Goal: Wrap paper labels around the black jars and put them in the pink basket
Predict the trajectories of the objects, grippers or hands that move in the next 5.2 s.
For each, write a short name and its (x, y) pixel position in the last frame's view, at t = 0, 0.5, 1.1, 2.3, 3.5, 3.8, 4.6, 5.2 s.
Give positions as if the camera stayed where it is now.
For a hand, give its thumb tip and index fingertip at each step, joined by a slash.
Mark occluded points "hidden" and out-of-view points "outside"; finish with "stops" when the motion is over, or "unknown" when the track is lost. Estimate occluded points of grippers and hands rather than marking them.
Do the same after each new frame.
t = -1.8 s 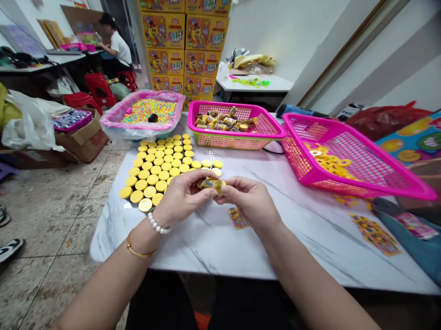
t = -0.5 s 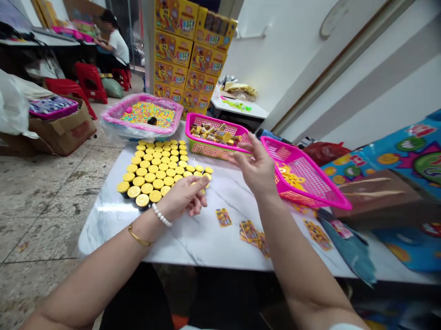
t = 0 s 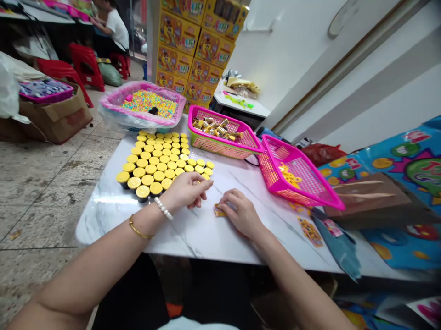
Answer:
yellow printed paper label: (220, 211) (210, 181) (215, 174) (206, 177) (207, 172) (209, 174) (214, 177) (208, 173)
black jar with yellow lid: hidden hidden (202, 186) (202, 186) (217, 178) (227, 175) (225, 179) (217, 177)
left hand: (218, 182)/(209, 189) (211, 170)/(203, 174) (210, 171)/(206, 174) (202, 169)/(195, 176) (207, 168)/(200, 172) (209, 169)/(201, 173) (213, 170)/(206, 179) (222, 177)/(212, 175)
right hand: (221, 201)/(221, 205) (209, 176)/(210, 184) (209, 176)/(213, 186) (198, 189)/(203, 188) (223, 173)/(218, 174) (236, 174)/(225, 169) (223, 183)/(226, 175) (218, 183)/(219, 170)

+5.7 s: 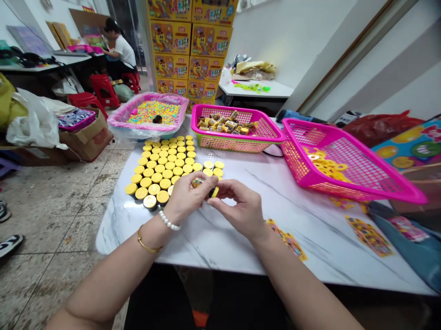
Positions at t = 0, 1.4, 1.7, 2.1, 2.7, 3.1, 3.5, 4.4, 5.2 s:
yellow printed paper label: (201, 185) (216, 188) (218, 191) (218, 192) (218, 193) (217, 191) (221, 188) hidden hidden
black jar with yellow lid: (210, 190) (218, 189) (220, 191) (221, 193) (221, 194) (218, 192) (222, 189) hidden hidden
small stack of yellow printed labels: (273, 226) (273, 226) (273, 226) (273, 226) (273, 226) (273, 226) (273, 226) (273, 226) (280, 240)
left hand: (220, 175)/(211, 186) (217, 181)/(212, 180) (213, 181)/(212, 188) (227, 182)/(220, 187) (223, 177)/(217, 198) (222, 176)/(218, 210) (221, 176)/(217, 201) (240, 220)/(239, 219) (271, 241)/(268, 222)
right hand: (208, 199)/(213, 185) (224, 182)/(219, 187) (222, 177)/(218, 190) (230, 187)/(224, 188) (229, 186)/(226, 188) (227, 190)/(226, 188) (212, 191)/(217, 184) (287, 247)/(294, 240) (285, 248)/(289, 235)

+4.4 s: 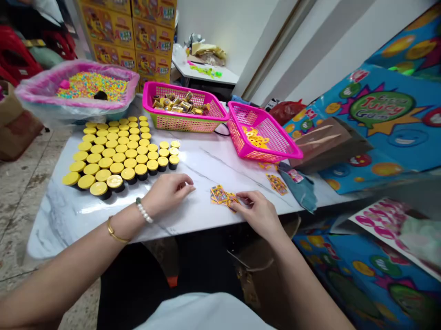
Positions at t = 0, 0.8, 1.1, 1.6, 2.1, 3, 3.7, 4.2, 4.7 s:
small stack of yellow printed labels: (220, 195) (223, 197) (224, 198) (193, 182) (187, 186) (177, 183) stops
yellow printed paper label: hidden hidden hidden hidden hidden (181, 183) (169, 153) (163, 159) (164, 155)
left hand: (193, 188)/(193, 188) (220, 201)/(218, 187) (219, 199)/(214, 191) (194, 186)/(188, 185) (182, 175)/(179, 178) (174, 163)/(168, 178) (159, 152)/(160, 160) (159, 150)/(158, 156) (163, 151)/(162, 155)
right hand: (231, 202)/(236, 196) (230, 203)/(233, 194) (229, 203)/(232, 193) (230, 203)/(232, 194) (197, 184)/(194, 183) (188, 180)/(188, 187) (170, 145)/(177, 164) (169, 153)/(169, 164) (168, 155)/(168, 166)

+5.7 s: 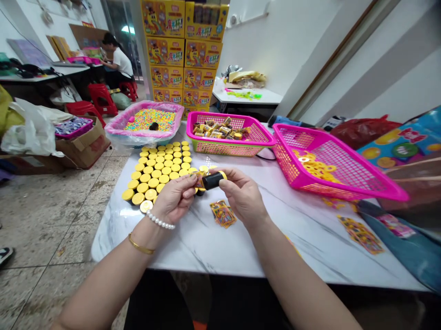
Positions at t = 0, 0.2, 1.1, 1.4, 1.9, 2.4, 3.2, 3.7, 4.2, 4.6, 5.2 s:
yellow printed paper label: (198, 181) (200, 179) (200, 179) (197, 184) (198, 183) (206, 183) (202, 194) (203, 189) (201, 194) (202, 193) hidden
black jar with yellow lid: (214, 180) (216, 179) (216, 181) (206, 186) (204, 183) (208, 183) (204, 195) (204, 190) (202, 196) (202, 194) hidden
left hand: (200, 177)/(198, 178) (198, 175)/(195, 178) (208, 180)/(201, 174) (213, 189)/(206, 184) (208, 181)/(206, 179) (205, 175)/(203, 179) (211, 182)/(200, 196) (205, 174)/(205, 191) (204, 173)/(198, 207) (202, 173)/(202, 205) (211, 182)/(208, 192)
right hand: (218, 180)/(216, 173) (216, 181)/(221, 176) (214, 188)/(222, 177) (209, 191)/(212, 180) (207, 193)/(210, 179) (208, 193)/(213, 180) (205, 194)/(204, 189) (209, 193)/(207, 182) (205, 198)/(208, 190) (201, 197)/(206, 187) (219, 206)/(217, 202)

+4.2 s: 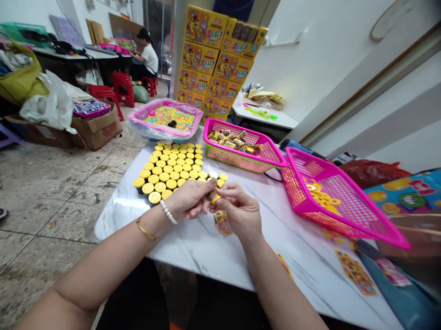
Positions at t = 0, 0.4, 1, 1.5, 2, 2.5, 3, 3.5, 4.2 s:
yellow printed paper label: hidden hidden (220, 218) (222, 191) (221, 193) (216, 199) (224, 198) (224, 199) (216, 196)
left hand: (219, 176)/(207, 208) (217, 176)/(210, 206) (224, 187)/(218, 196) (225, 197)/(218, 200) (216, 185)/(214, 191) (216, 196)/(214, 203) (220, 184)/(217, 197) (229, 197)/(221, 203) (216, 192)/(207, 179)
right hand: (217, 201)/(220, 193) (212, 199)/(217, 191) (223, 212)/(221, 208) (223, 195)/(227, 187) (226, 186)/(223, 203) (218, 197)/(218, 206) (228, 191)/(229, 209) (228, 194)/(227, 212) (218, 187)/(222, 187)

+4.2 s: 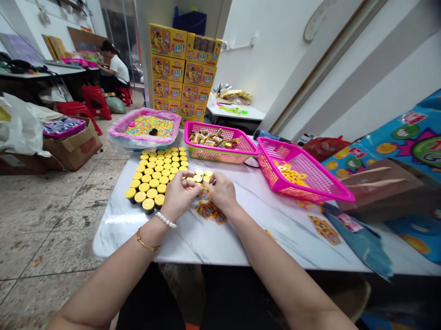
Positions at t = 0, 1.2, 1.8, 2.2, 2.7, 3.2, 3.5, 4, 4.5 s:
yellow printed paper label: (205, 192) (207, 183) (211, 184) (210, 186) (208, 185) (205, 179) (205, 182) (202, 184) (199, 183)
black jar with yellow lid: (208, 181) (224, 197) (227, 191) (224, 190) (219, 186) (219, 179) (215, 182) (213, 185) (205, 185)
left hand: (204, 188)/(195, 178) (205, 179)/(195, 177) (202, 176)/(196, 179) (209, 185)/(205, 187) (206, 185)/(202, 190) (205, 176)/(196, 185) (206, 177)/(200, 184) (209, 179)/(203, 177) (209, 179)/(204, 185)
right hand: (207, 184)/(210, 183) (213, 183)/(211, 190) (215, 182)/(218, 188) (215, 187)/(214, 190) (215, 186)/(210, 183) (220, 181)/(218, 173) (215, 186)/(213, 174) (213, 188)/(209, 179) (211, 191)/(209, 183)

